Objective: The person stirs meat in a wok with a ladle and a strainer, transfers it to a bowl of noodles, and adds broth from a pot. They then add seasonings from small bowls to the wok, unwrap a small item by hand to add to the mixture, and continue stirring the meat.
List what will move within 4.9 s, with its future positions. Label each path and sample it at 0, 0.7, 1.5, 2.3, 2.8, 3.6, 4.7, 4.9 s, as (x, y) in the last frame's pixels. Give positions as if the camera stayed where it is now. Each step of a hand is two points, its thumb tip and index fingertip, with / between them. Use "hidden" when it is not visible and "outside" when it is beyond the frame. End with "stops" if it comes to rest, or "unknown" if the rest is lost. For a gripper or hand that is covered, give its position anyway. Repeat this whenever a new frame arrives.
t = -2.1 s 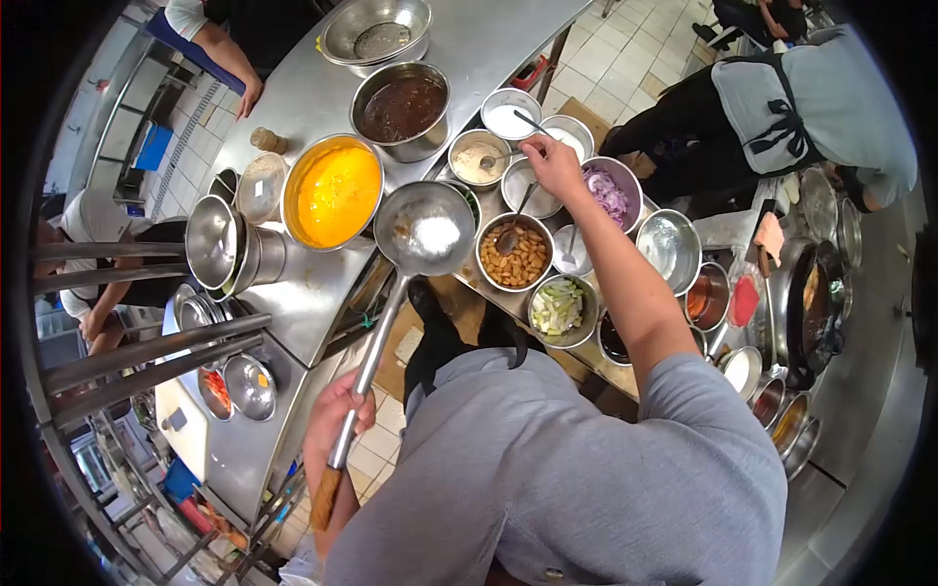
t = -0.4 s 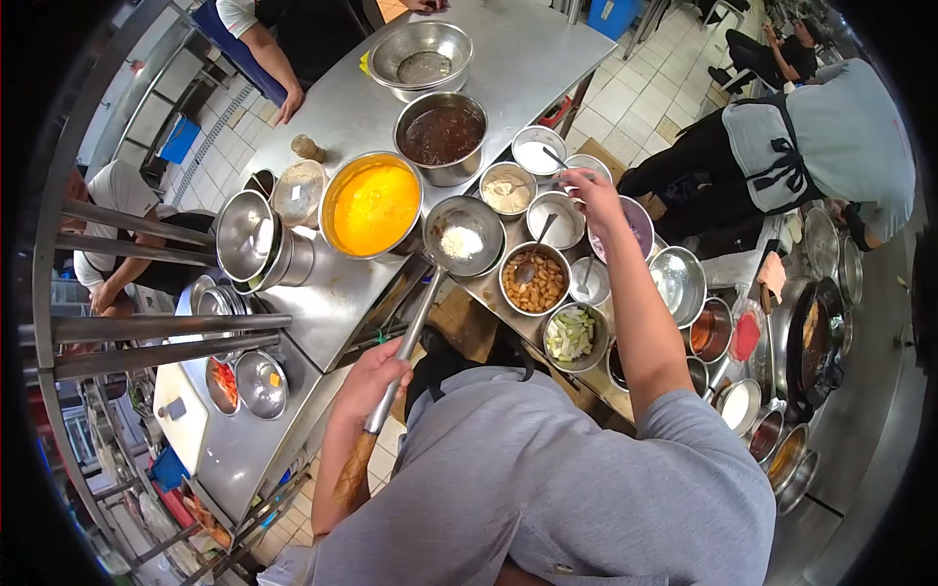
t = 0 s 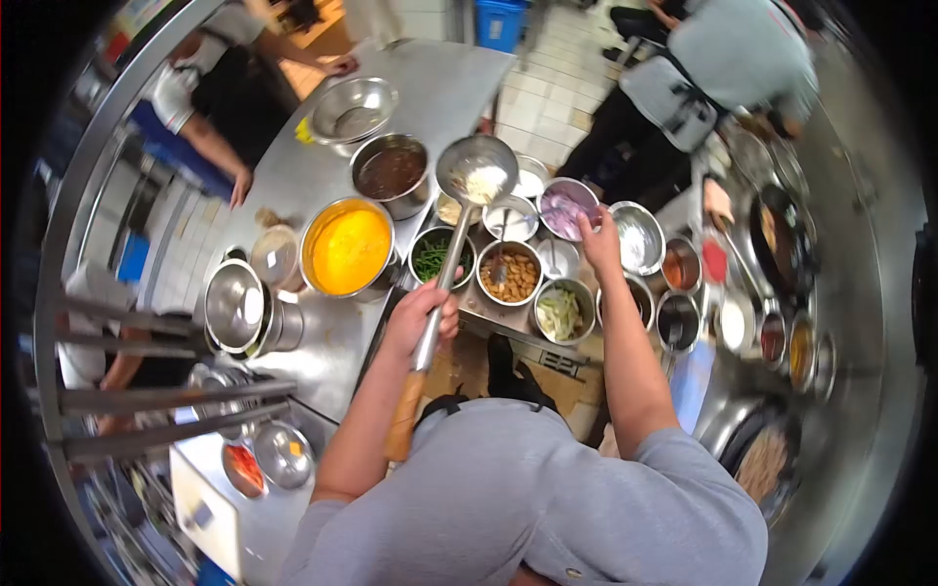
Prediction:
long steel ladle with wooden handle: (447, 271) (734, 554) (767, 539) (779, 532) (776, 509) (739, 572) (686, 565) (686, 565)
left hand: (449, 295)/(465, 275) (625, 491)/(633, 489) (570, 403)/(567, 403) (582, 381)/(575, 384) (721, 479)/(726, 477) (729, 505)/(732, 505) (308, 486)/(315, 484) (297, 481)/(300, 486)
right hand: (576, 217)/(589, 214) (663, 573)/(660, 559) (729, 539)/(730, 528) (739, 531)/(736, 528) (737, 503)/(738, 501) outside (565, 420)/(565, 407) (329, 480)/(324, 475)

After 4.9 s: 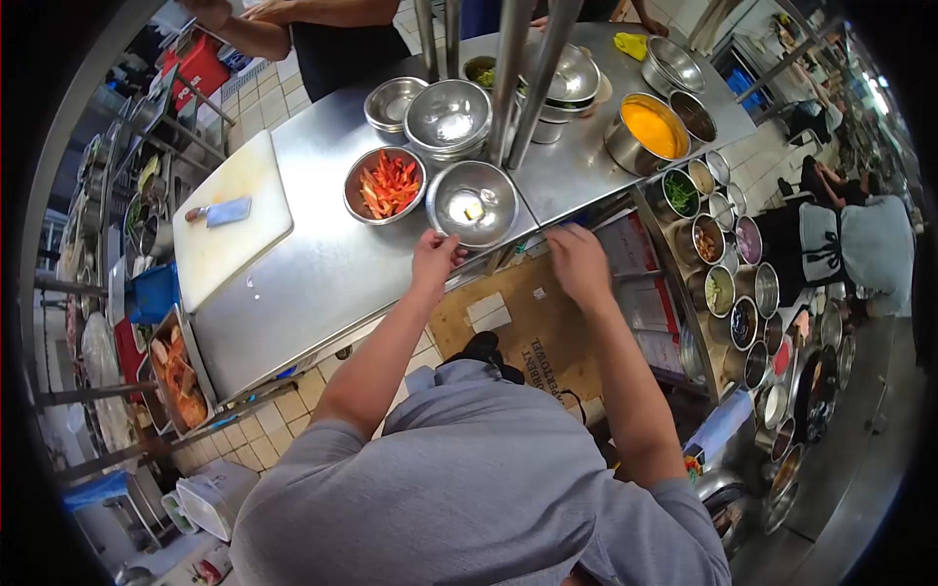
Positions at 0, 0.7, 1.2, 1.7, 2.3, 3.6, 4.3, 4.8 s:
seasoning cube in yellow foil wrapper: (469, 214) (512, 205) (653, 324) (663, 407) (643, 410) (642, 405) (682, 462) (681, 516)
left hand: (455, 234)/(450, 241) (473, 266)/(490, 280) (649, 305)/(668, 320) (678, 392)/(676, 406) (662, 398)/(650, 405) (657, 403)/(653, 404) (677, 469)/(694, 458) (682, 519)/(695, 518)
right hand: (559, 241)/(553, 235) (521, 206)/(517, 180) (674, 339)/(683, 304) (674, 426)/(683, 419) (650, 425)/(667, 418) (649, 428)/(658, 430) (677, 479)/(686, 479) (681, 524)/(680, 526)

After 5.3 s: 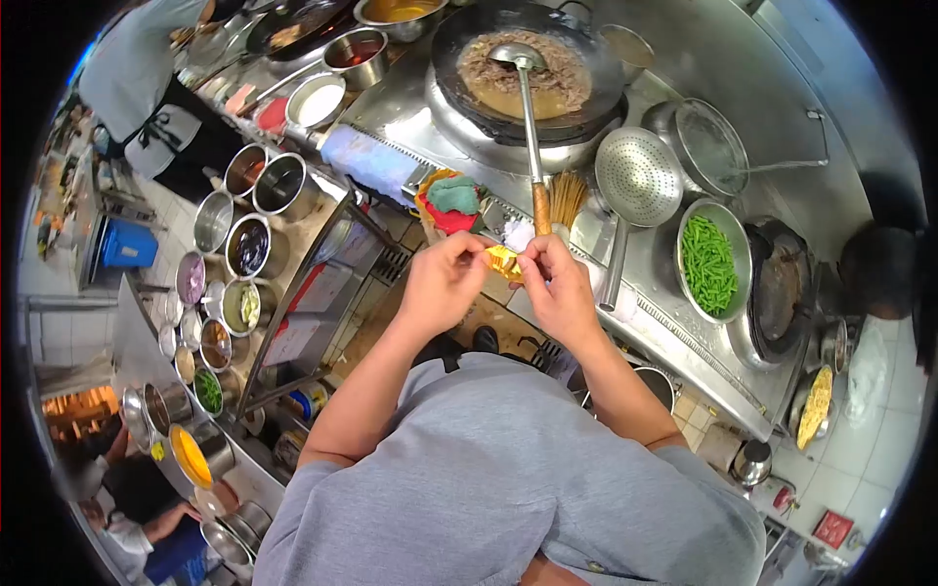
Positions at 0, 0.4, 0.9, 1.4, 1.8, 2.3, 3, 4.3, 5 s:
long steel ladle with wooden handle: (531, 132) (531, 132) (531, 132) (531, 132) (531, 132) (531, 132) (531, 132) (573, 105) (327, 201)
seasoning cube in yellow foil wrapper: (503, 262) (463, 216) (459, 194) (440, 206) (425, 217) (447, 289) (408, 379) hidden hidden
left hand: (487, 259)/(482, 255) (456, 210)/(460, 203) (453, 182)/(456, 189) (430, 191)/(430, 200) (412, 207)/(414, 215) (440, 295)/(442, 278) (407, 385)/(407, 378) (290, 287)/(288, 284) (341, 337)/(340, 341)
right hand: (522, 262)/(531, 259) (491, 217)/(497, 216) (453, 198)/(465, 188) (474, 201)/(484, 198) (485, 136)/(494, 131) (458, 287)/(458, 286) (418, 377)/(415, 374) (540, 177)/(538, 172) (329, 278)/(340, 246)

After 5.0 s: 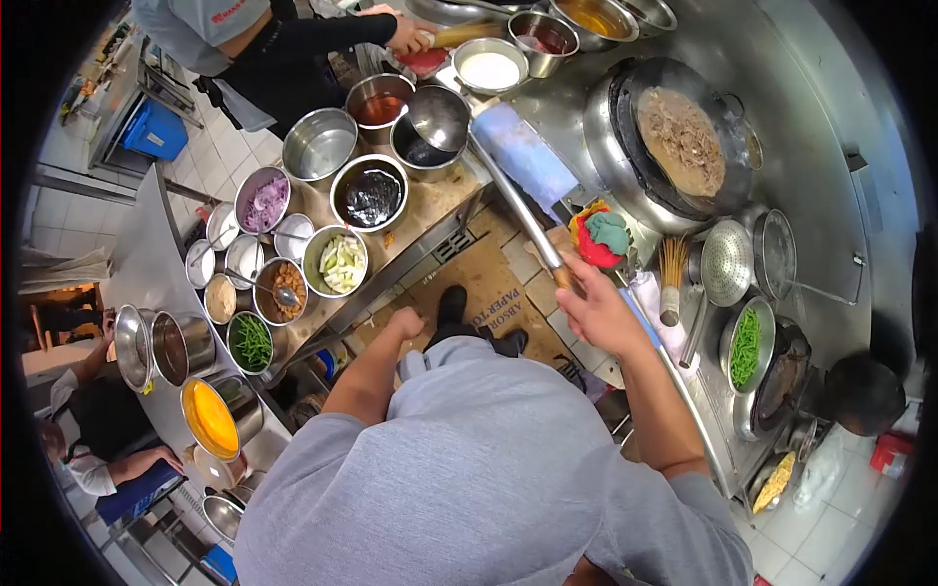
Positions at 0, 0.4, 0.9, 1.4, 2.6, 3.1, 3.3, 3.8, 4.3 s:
long steel ladle with wooden handle: (501, 188) (486, 196) (501, 206) (662, 210) (679, 164) (697, 221) (679, 205) (666, 178) (703, 179)
left hand: (427, 319)/(419, 321) (410, 315)/(404, 325) (413, 307)/(405, 318) (429, 288)/(425, 290) (671, 182)/(675, 180) (671, 186)/(675, 186) (674, 184)/(679, 181) (541, 236)/(537, 237) (452, 274)/(449, 270)
right hand: (558, 297)/(558, 262) (526, 283)/(536, 246) (552, 282)/(540, 261) (712, 326)/(697, 294) (689, 199)/(692, 196) (718, 315)/(731, 291) (683, 268)/(697, 252) (672, 245)/(686, 231) (710, 220)/(712, 216)

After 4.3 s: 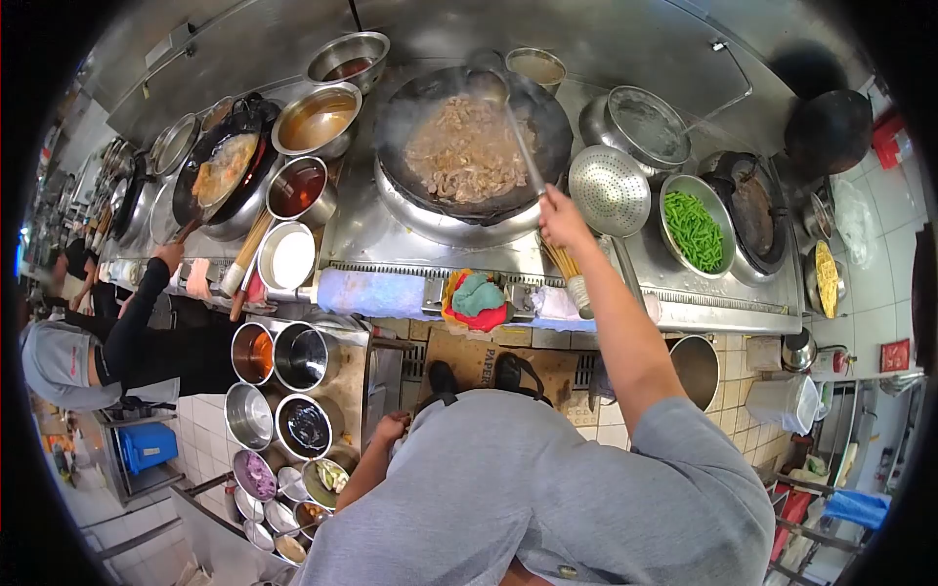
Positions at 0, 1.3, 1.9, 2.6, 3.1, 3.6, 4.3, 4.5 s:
long steel ladle with wooden handle: (522, 146) (560, 147) (533, 165) (521, 203) (538, 142) (556, 182) (581, 248) (571, 245)
left hand: (409, 418)/(406, 414) (416, 385)/(417, 384) (415, 409)/(414, 409) (406, 390)/(409, 388) (397, 411)/(398, 413) (410, 407)/(410, 408) (412, 393)/(414, 393) (407, 390)/(411, 389)
right hand: (542, 201)/(544, 189) (575, 231)/(586, 208) (585, 263)/(583, 236) (593, 310)/(591, 275) (549, 184)/(552, 176) (563, 276)/(546, 241) (625, 304)/(621, 272) (608, 305)/(607, 270)

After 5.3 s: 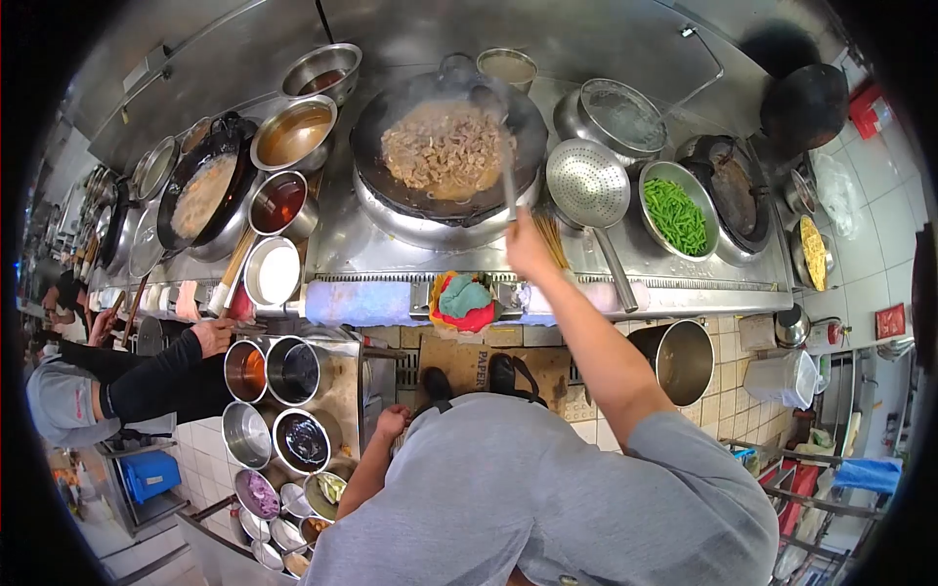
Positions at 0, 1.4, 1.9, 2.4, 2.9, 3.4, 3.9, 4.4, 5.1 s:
long steel ladle with wooden handle: (509, 173) hidden hidden (569, 224) hidden hidden hidden (558, 223) hidden
left hand: (408, 408)/(408, 408) (415, 397)/(417, 396) (410, 400)/(410, 399) (399, 406)/(401, 404) (402, 399)/(403, 397) (398, 425)/(400, 422) (406, 402)/(408, 400) (416, 391)/(418, 386) (415, 374)/(422, 365)
right hand: (510, 226)/(522, 199) (541, 273)/(530, 236) (530, 268)/(517, 233) (656, 300)/(643, 258) (540, 231)/(552, 206) (499, 184)/(498, 176) (590, 241)/(562, 214) (590, 265)/(580, 230) (526, 246)/(539, 220)

